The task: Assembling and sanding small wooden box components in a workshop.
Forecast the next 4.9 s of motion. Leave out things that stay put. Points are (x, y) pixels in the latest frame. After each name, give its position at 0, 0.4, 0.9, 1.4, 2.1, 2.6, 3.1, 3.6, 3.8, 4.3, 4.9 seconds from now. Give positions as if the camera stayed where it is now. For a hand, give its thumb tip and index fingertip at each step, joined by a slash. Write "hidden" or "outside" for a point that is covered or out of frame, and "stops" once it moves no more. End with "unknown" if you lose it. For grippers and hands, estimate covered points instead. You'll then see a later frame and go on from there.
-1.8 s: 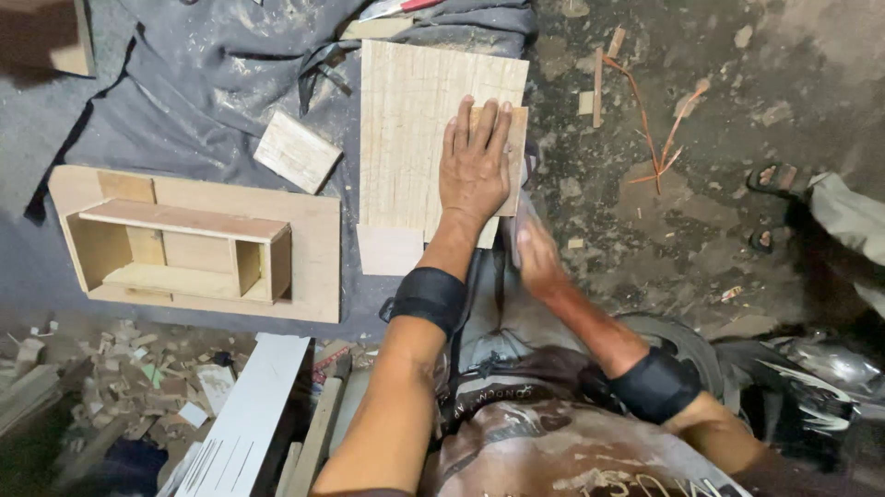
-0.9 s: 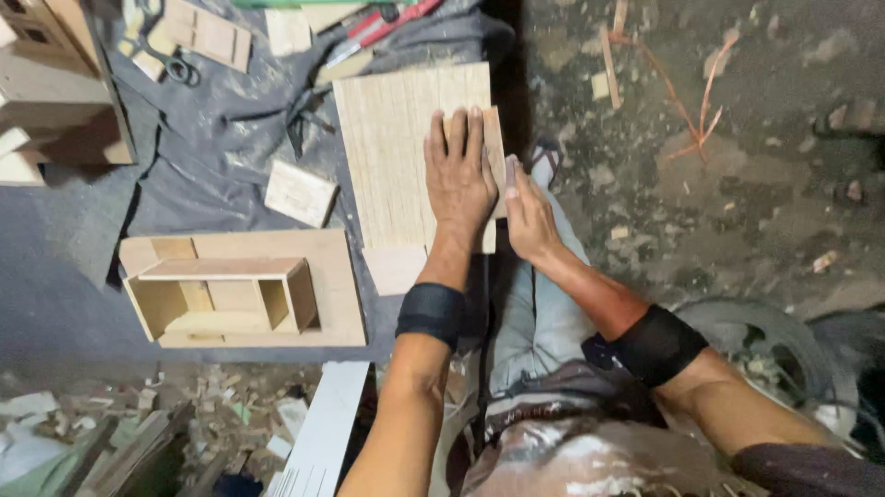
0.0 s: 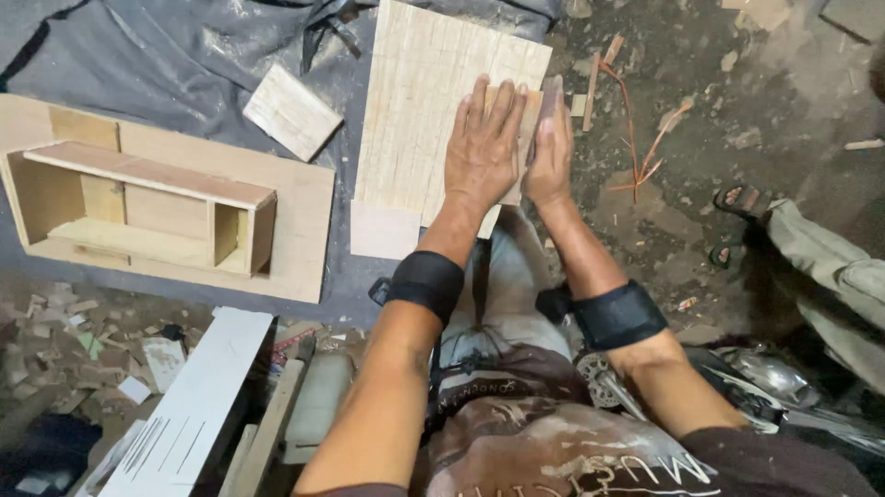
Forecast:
purple sanding block: (549, 108) (535, 159) (539, 157) (537, 158) (548, 111) (544, 214) (506, 214) (508, 199) (538, 176) (309, 43) (309, 43)
small brown plywood rectangle: (524, 141) (523, 141) (525, 136) (523, 132) (525, 138) (527, 133) (495, 116) (471, 126) (471, 126) (469, 110) (469, 139)
left hand: (508, 137)/(519, 88) (511, 135)/(520, 89) (514, 133)/(524, 84) (510, 129)/(521, 74) (511, 135)/(522, 84) (512, 126)/(526, 79) (494, 110)/(473, 65) (484, 221)/(449, 186) (468, 254)/(466, 236) (468, 121)/(408, 120) (501, 188)/(441, 155)
right hand: (550, 122)/(550, 88) (541, 165)/(539, 129) (542, 167)/(541, 128) (539, 171)/(539, 135) (547, 134)/(540, 110) (561, 214)/(567, 171) (518, 202)/(505, 178) (532, 184)/(521, 182) (554, 144)/(548, 149) outside outside

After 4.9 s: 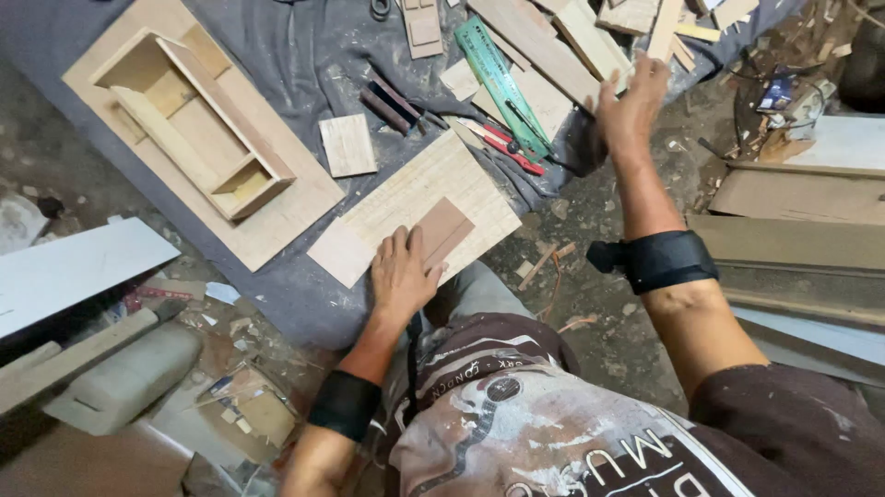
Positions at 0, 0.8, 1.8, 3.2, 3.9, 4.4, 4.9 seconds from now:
small brown plywood rectangle: (438, 232) (422, 246) stops
orange-handled hand saw: hidden outside outside outside outside outside (708, 33)
left hand: (439, 272)/(418, 227) (488, 209)/(478, 208) (597, 139)/(585, 148) (552, 275)/(548, 283) (540, 288)/(533, 295) (490, 276)/(485, 288) (453, 309)/(441, 315)
right hand: (605, 84)/(634, 51) (759, 73)/(772, 62) outside outside outside outside (722, 185)/(722, 173)

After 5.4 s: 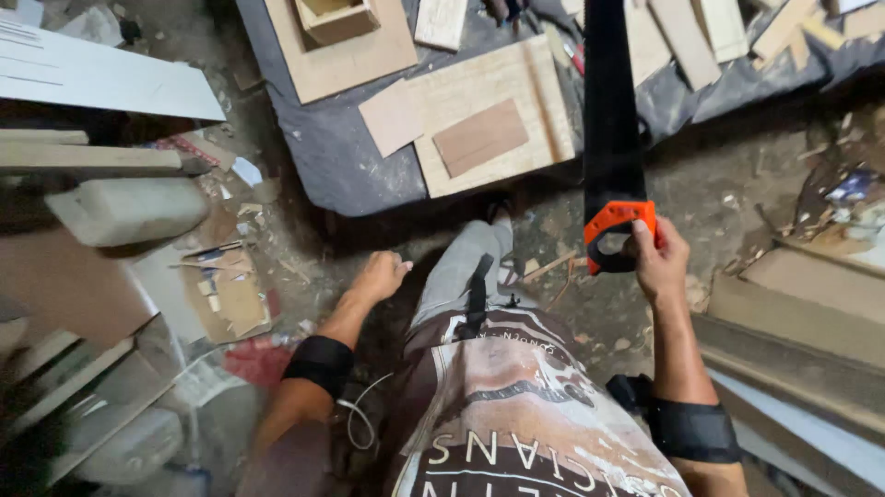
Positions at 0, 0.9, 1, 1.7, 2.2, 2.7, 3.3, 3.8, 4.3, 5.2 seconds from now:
orange-handled hand saw: (613, 138) (520, 144) (494, 141) (476, 87) (456, 68) (427, 100) stops
open wooden box frame with divider: (335, 17) (335, 17) (335, 17) (335, 17) outside outside outside outside outside (379, 1)
left hand: (413, 264)/(400, 270) (240, 173)/(231, 174) (231, 162)/(224, 160) outside outside outside outside outside outside outside
right hand: (641, 221)/(637, 219) (476, 227)/(468, 227) (458, 222)/(447, 228) (437, 148)/(434, 157) (388, 80)/(414, 86) (348, 12)/(376, 26) outside outside outside/(390, 20) outside/(391, 10)

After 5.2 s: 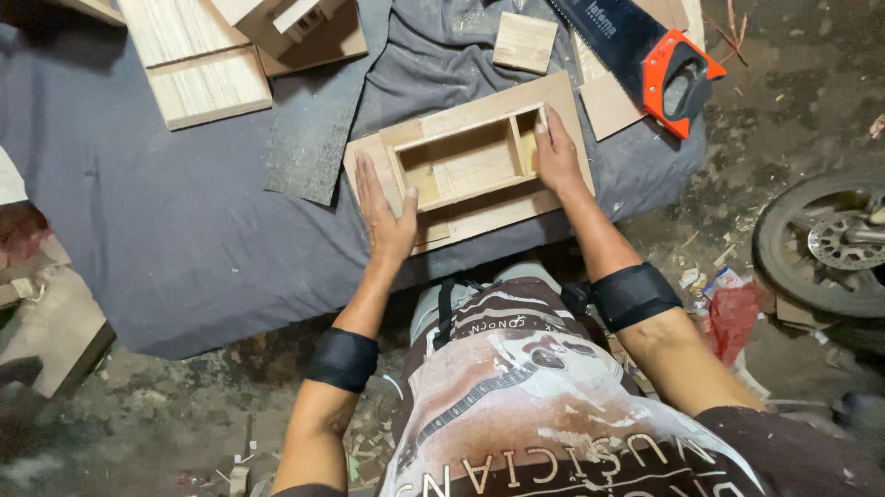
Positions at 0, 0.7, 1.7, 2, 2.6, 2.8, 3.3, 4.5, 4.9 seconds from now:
open wooden box frame with divider: (470, 156) (488, 151) (484, 152) (496, 143) (500, 142) (498, 146) (501, 150) (485, 151) (476, 153)
small pale wooden block: (524, 43) (524, 43) (524, 43) (524, 43) (524, 43) (524, 43) (524, 43) (515, 39) (560, 139)
left hand: (412, 190)/(364, 155) (529, 107)/(535, 91) (509, 117)/(523, 102) (535, 155)/(542, 111) (543, 177)/(550, 158) (547, 179)/(554, 156) (538, 155)/(553, 121) (516, 193)/(504, 156) (518, 193)/(508, 150)
right hand: (540, 126)/(547, 104) (557, 181)/(568, 150) (538, 184)/(567, 134) (550, 189)/(566, 155) (549, 190)/(558, 160) (548, 190)/(559, 159) (561, 187)/(567, 151) (531, 69)/(531, 19) (581, 144)/(568, 126)

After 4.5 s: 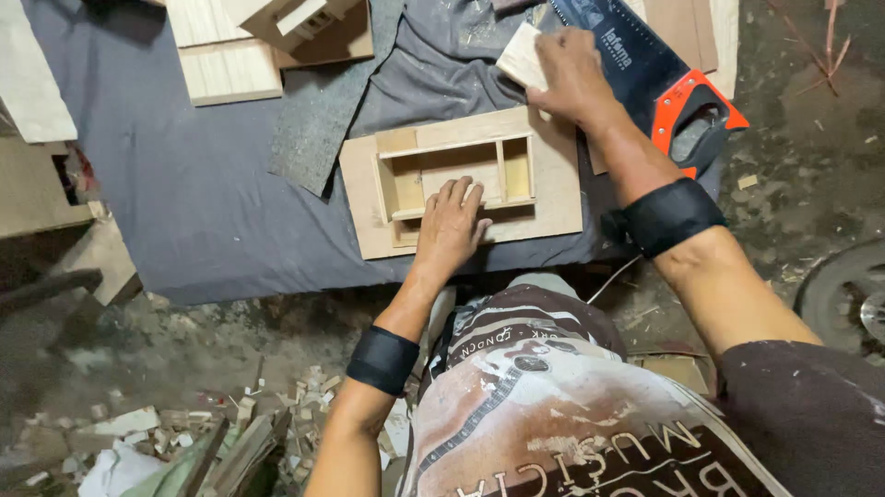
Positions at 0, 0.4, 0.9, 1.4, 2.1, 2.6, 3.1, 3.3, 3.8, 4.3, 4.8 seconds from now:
small pale wooden block: (527, 58) (559, 167) (546, 173) (547, 176) (544, 175) (544, 174) (543, 174) (543, 171) (540, 170) (538, 170) (546, 166)
left hand: (486, 222)/(478, 184) (493, 220)/(488, 177) (498, 175)/(491, 156) (507, 170)/(497, 158) (504, 172)/(493, 159) (519, 221)/(521, 187) (517, 223)/(511, 195) (534, 180)/(520, 168) (528, 133)/(538, 150) stops
right hand: (532, 94)/(538, 44) (572, 179)/(566, 157) (555, 184)/(549, 171) (555, 186)/(550, 171) (551, 185)/(549, 172) (550, 185)/(552, 172) (549, 186)/(556, 170) (547, 184)/(553, 169) (544, 184)/(548, 168) (544, 184)/(548, 166) (557, 177)/(554, 166)

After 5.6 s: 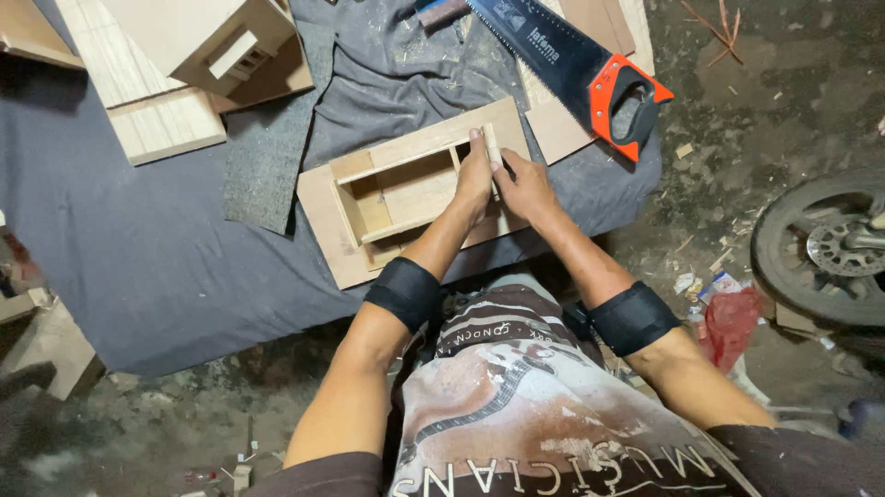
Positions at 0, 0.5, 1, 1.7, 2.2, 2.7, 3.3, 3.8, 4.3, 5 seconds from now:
small brown plywood rectangle: (603, 23) (603, 23) (603, 23) (603, 23) (603, 23) (603, 23) (603, 23) outside outside outside
orange-handled hand saw: (561, 61) (561, 61) (561, 61) (561, 61) (561, 61) (558, 35) outside outside outside outside
small pale wooden block: (494, 152) (493, 150) (499, 152) (514, 153) (403, 46) stops
left hand: (473, 133)/(498, 145) (475, 130)/(495, 144) (474, 131)/(496, 141) (480, 136)/(488, 158) (418, 264)/(411, 271) (539, 238)/(536, 224) (611, 73)/(590, 62) (650, 42)/outside (666, 31)/outside outside
right hand: (494, 164)/(495, 150) (494, 162)/(494, 150) (504, 163)/(513, 162) (523, 165)/(532, 165) (473, 60)/(471, 47) (636, 110)/(696, 71) outside (827, 2)/(833, 4) outside outside

